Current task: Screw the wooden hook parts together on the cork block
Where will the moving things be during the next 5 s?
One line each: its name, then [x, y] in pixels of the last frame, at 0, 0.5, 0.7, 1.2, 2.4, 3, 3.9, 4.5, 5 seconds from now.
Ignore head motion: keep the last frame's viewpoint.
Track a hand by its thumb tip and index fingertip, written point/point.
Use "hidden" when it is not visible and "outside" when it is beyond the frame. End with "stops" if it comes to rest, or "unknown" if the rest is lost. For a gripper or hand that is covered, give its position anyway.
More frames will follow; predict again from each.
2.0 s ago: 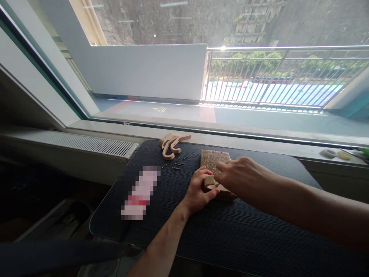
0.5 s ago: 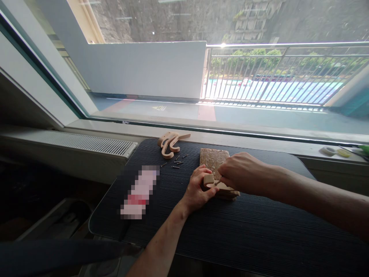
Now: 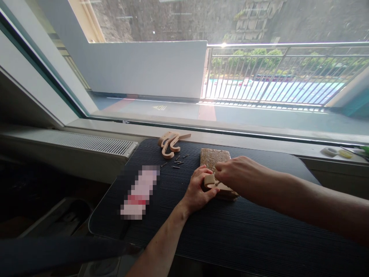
right hand: [228, 181]/[225, 187] [224, 178]/[228, 183] [229, 179]/[222, 181] [225, 180]/[226, 185] [231, 177]/[225, 180] [229, 178]/[230, 186] [230, 175]/[230, 182] [225, 181]/[223, 187] [217, 174]/[218, 164]

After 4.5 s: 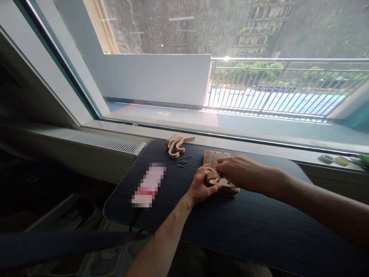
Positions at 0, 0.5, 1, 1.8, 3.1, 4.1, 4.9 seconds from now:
short black-handled screwdriver: [221, 175] [222, 174] [225, 172] [223, 169] [229, 169] stops
right hand: [226, 173]/[224, 178] [219, 169]/[220, 161] [224, 167]/[220, 162] [219, 163]/[218, 164] [226, 161]/[219, 162] [229, 163]/[222, 164] [231, 163]/[223, 165]

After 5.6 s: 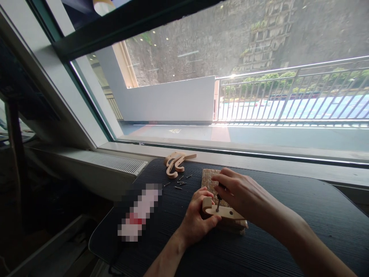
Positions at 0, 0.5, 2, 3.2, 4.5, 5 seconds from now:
right hand: [218, 184]/[213, 187] [228, 196]/[225, 203] [224, 202]/[222, 210] [224, 195]/[229, 203] [227, 200]/[224, 205] [220, 194]/[229, 201]

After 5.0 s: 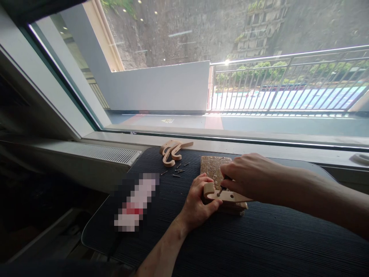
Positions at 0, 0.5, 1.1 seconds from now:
right hand: [225, 179]/[234, 185] [228, 189]/[223, 193] [231, 184]/[225, 185]

